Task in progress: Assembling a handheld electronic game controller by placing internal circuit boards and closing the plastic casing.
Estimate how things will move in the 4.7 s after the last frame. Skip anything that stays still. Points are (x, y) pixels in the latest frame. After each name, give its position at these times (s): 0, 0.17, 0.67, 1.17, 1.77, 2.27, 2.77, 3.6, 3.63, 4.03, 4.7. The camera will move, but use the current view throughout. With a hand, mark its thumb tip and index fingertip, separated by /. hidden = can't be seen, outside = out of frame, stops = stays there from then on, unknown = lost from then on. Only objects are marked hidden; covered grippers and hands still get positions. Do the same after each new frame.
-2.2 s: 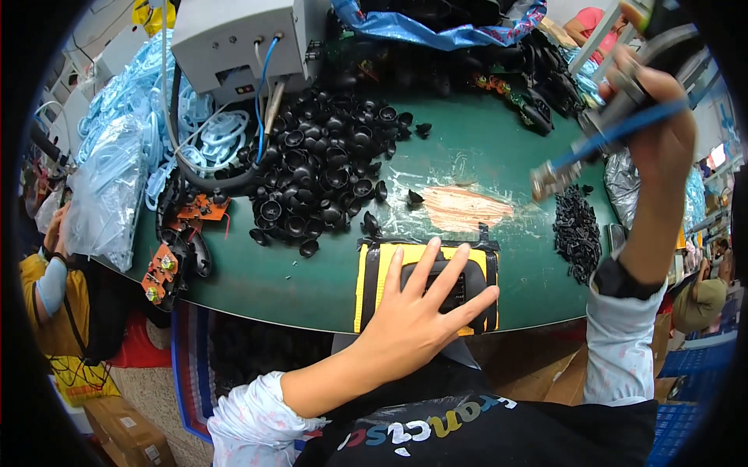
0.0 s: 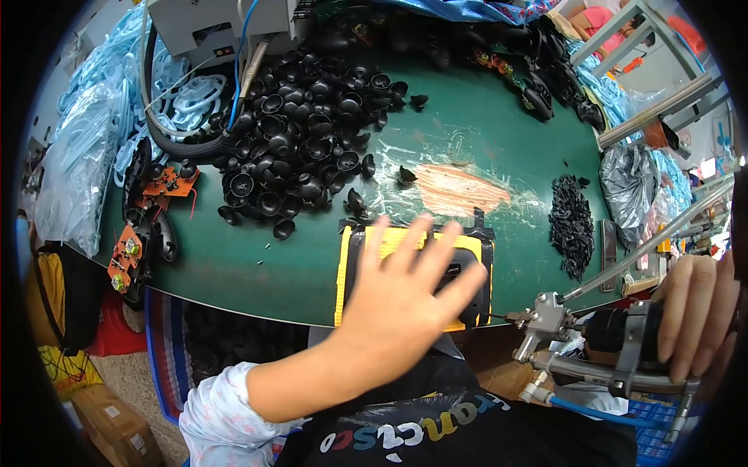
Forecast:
electric screwdriver with blue air hose: (625, 336) (606, 327) (573, 324) (704, 170) (634, 40) stops
assembled black game controller: (442, 278) (438, 278) (438, 276) (468, 271) (490, 311) (498, 332) (505, 340) (474, 348) (474, 350) (476, 347) (434, 266)
left hand: (439, 297)/(470, 265) (437, 305)/(478, 282) (433, 304)/(474, 283) (465, 304)/(481, 233) (494, 340)/(484, 264) (506, 350)/(484, 259) (513, 368)/(491, 270) (466, 389)/(463, 320) (466, 384)/(462, 322) (460, 368)/(459, 322) (430, 299)/(466, 272)

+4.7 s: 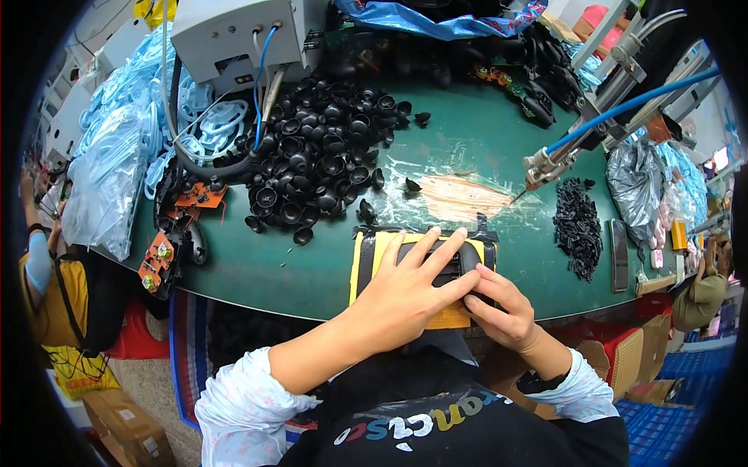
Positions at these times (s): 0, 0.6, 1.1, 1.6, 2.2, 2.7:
electric screwdriver with blue air hose: (625, 88) (629, 121) (585, 271) (575, 294) (589, 298) (595, 239)
left hand: (436, 299)/(467, 272) (441, 300)/(477, 278) (465, 304)/(478, 276) (451, 302)/(477, 278) (459, 303)/(478, 279) (402, 301)/(412, 244)
right hand: (469, 309)/(466, 298) (652, 59)/(622, 51) (698, 182)/(679, 234) (676, 287)/(664, 306) (703, 309)/(714, 283) unknown

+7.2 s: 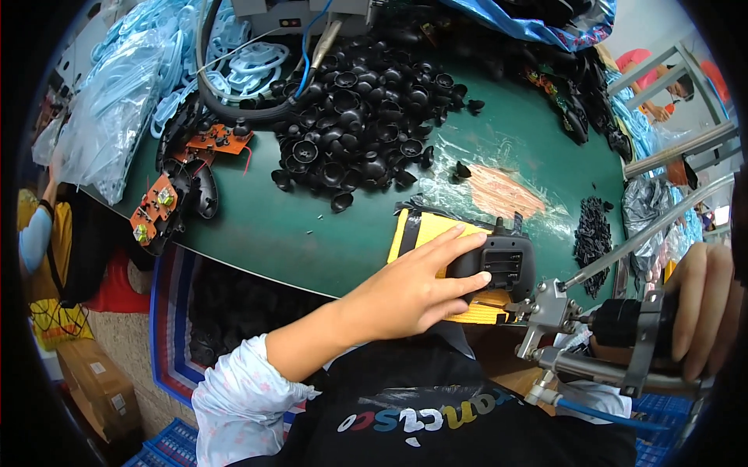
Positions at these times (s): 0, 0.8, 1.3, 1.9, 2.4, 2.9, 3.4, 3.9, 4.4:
electric screwdriver with blue air hose: (625, 325) (630, 328) (601, 345) (554, 366) (592, 449) (683, 252) (687, 202) (677, 171) (689, 126)
assembled black game controller: (491, 266) (483, 278) (480, 272) (480, 274) (478, 275) (476, 336) hidden hidden hidden
left hand: (459, 313)/(490, 275) (478, 279)/(493, 247) (474, 269)/(479, 232) (472, 272)/(477, 247) (471, 276)/(477, 240) (439, 358)/(473, 314) (388, 295)/(393, 275) (423, 213)/(424, 205) (447, 194)/(456, 172)

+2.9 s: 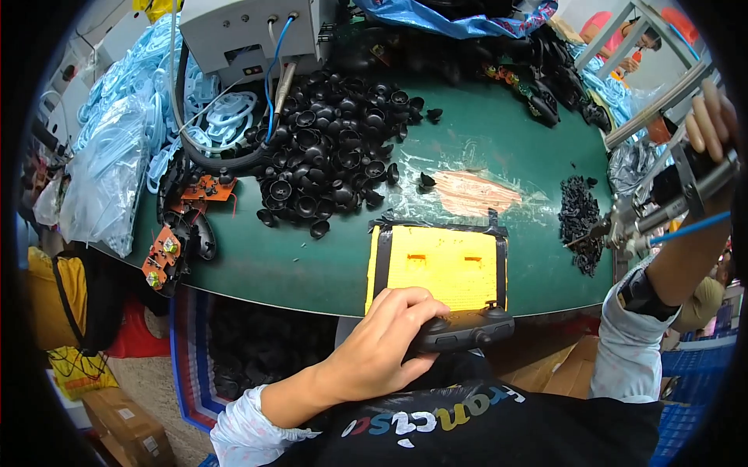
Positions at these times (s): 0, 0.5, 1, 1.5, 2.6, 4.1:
electric screwdriver with blue air hose: (617, 220) (648, 159) (627, 125) (637, 72) (580, 54) (580, 54)
black controller back shell: hidden hidden hidden hidden (609, 181) (443, 295)
orange circuit board with joysticks: hidden hidden hidden hidden (561, 228) (436, 245)
left hand: (427, 356)/(445, 311) (370, 304)/(370, 286) (398, 227)/(397, 219) (418, 206)/(422, 183) (469, 254)/(508, 241) (439, 261)/(435, 247)

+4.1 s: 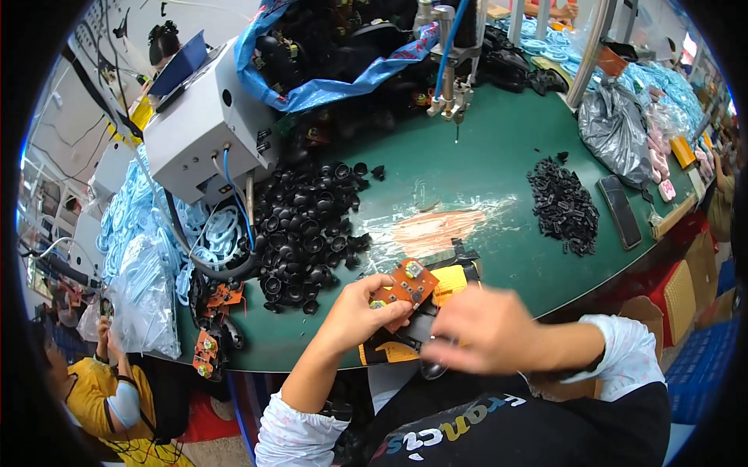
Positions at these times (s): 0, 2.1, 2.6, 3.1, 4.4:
black controller back shell: (423, 333) (434, 325) (433, 334) (420, 351) (420, 337)
orange circuit board with joysticks: (403, 292) (422, 307) (425, 317) (427, 306) (421, 324)
left hand: (407, 306)/(406, 293) (437, 323)/(414, 304) (427, 329)/(429, 309) (414, 353)/(386, 283) (423, 378)/(416, 349)
right hand: (431, 342)/(443, 327) (451, 312)/(446, 309) (441, 346)/(422, 279) (443, 293)/(431, 263) (439, 317)/(436, 296)

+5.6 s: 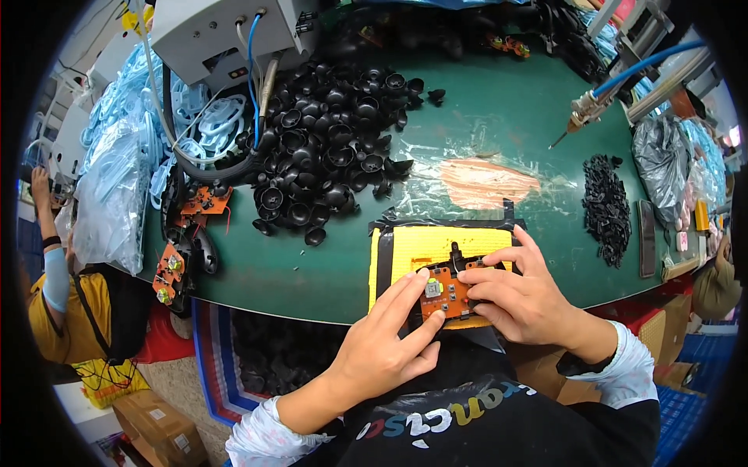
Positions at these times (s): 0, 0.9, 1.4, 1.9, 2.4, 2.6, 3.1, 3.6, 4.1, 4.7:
black thumbstick cap: hidden (506, 238) (489, 278) (490, 278) (490, 278) (486, 276) (479, 281) (479, 281) hidden hidden
black thumbstick cap: hidden hidden (402, 293) (433, 291) (435, 287) (431, 287) (430, 293) stops
black controller front shell: hidden hidden hidden hidden hidden hidden hidden hidden (530, 256) (493, 259)
left hand: (427, 345)/(441, 317) (389, 192)/(382, 189) (403, 304)/(408, 275) (433, 305)/(437, 280) (438, 303)/(436, 281) (434, 301)/(429, 280) (386, 276)/(385, 254) (380, 256)/(382, 241) (507, 286)/(496, 248) (402, 324)/(401, 310)
right hand: (478, 313)/(475, 293) (510, 249)/(505, 233) (498, 289)/(500, 278) (500, 291)/(497, 280) (497, 289)/(496, 278) (489, 287)/(490, 279) (580, 126)/(581, 115) (590, 80)/(591, 71) (550, 249)/(560, 192) (510, 290)/(522, 227)

